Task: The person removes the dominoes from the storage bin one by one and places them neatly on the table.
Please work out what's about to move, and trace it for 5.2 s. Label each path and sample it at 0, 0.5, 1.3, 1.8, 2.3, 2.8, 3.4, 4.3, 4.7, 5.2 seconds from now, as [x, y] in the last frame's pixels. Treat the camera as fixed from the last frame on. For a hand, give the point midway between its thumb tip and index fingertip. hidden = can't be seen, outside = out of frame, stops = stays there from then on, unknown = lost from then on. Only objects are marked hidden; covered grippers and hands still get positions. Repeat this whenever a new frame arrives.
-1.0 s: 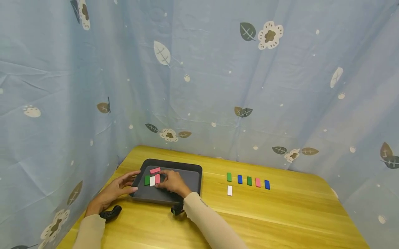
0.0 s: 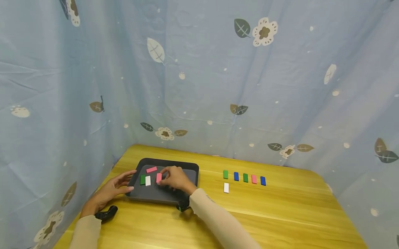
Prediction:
pink domino: [159, 178] [172, 173] [196, 173] [216, 178] [230, 182] [237, 187] stops
right hand: [156, 179] [169, 174] [194, 174] [213, 179] [229, 184] [235, 188] [235, 190] [227, 179] [210, 171] [189, 167]

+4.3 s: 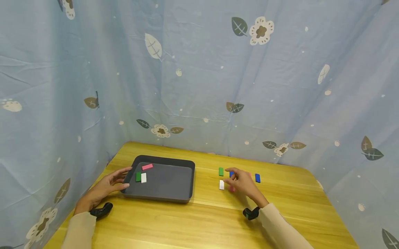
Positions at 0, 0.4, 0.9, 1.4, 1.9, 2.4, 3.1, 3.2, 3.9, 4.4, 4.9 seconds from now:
pink domino: [147, 167] [147, 167] [147, 167] [147, 167] [147, 167] [147, 167] [146, 167] [146, 168] [146, 168] [149, 169] [162, 163]
right hand: [223, 176] [206, 168] [185, 165] [171, 164] [161, 169] [152, 170] [149, 172] [149, 174] [144, 169] [147, 170] [160, 164]

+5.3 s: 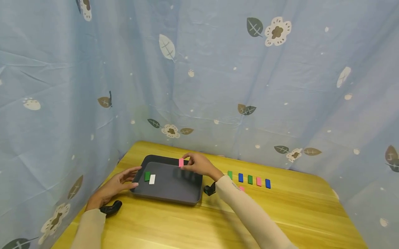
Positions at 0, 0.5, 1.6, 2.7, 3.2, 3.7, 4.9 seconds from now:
pink domino: [181, 163] [197, 166] [236, 184] [253, 194] stops
right hand: [179, 164] [195, 168] [235, 186] [251, 196] [251, 195] [248, 189] [198, 172]

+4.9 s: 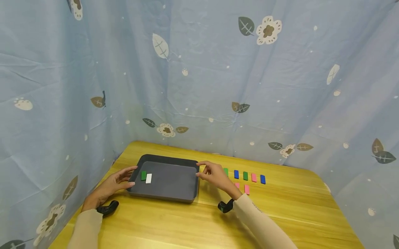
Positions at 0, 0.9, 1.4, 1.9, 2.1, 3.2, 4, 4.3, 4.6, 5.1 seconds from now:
white domino: [148, 178] [148, 178] [148, 178] [148, 178] [148, 178] [154, 175] [183, 173] [193, 173] [203, 175] [218, 178]
right hand: [194, 170] [159, 176] [149, 178] [146, 179] [146, 179] [151, 176] [180, 174] [191, 174] [201, 176] [215, 180]

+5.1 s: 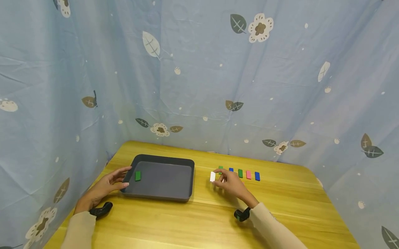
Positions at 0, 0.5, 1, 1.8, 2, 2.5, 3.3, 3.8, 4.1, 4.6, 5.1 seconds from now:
white domino: [213, 176] [231, 180] [246, 185] [251, 188] stops
right hand: [211, 178] [229, 181] [244, 186] [249, 189] [249, 187] [237, 176] [205, 169] [181, 170] [170, 172] [155, 176] [143, 181]

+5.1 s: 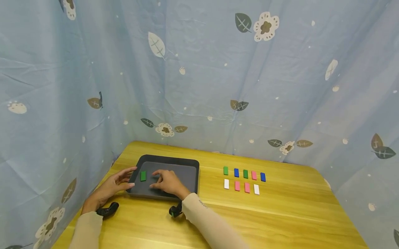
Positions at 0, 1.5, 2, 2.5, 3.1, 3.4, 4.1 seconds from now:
green domino: [143, 176] [143, 176] [139, 179] [139, 179] [151, 175] [161, 174] [184, 173]
right hand: [148, 181] [140, 179] [139, 179] [137, 179] [149, 176] [159, 175] [182, 175]

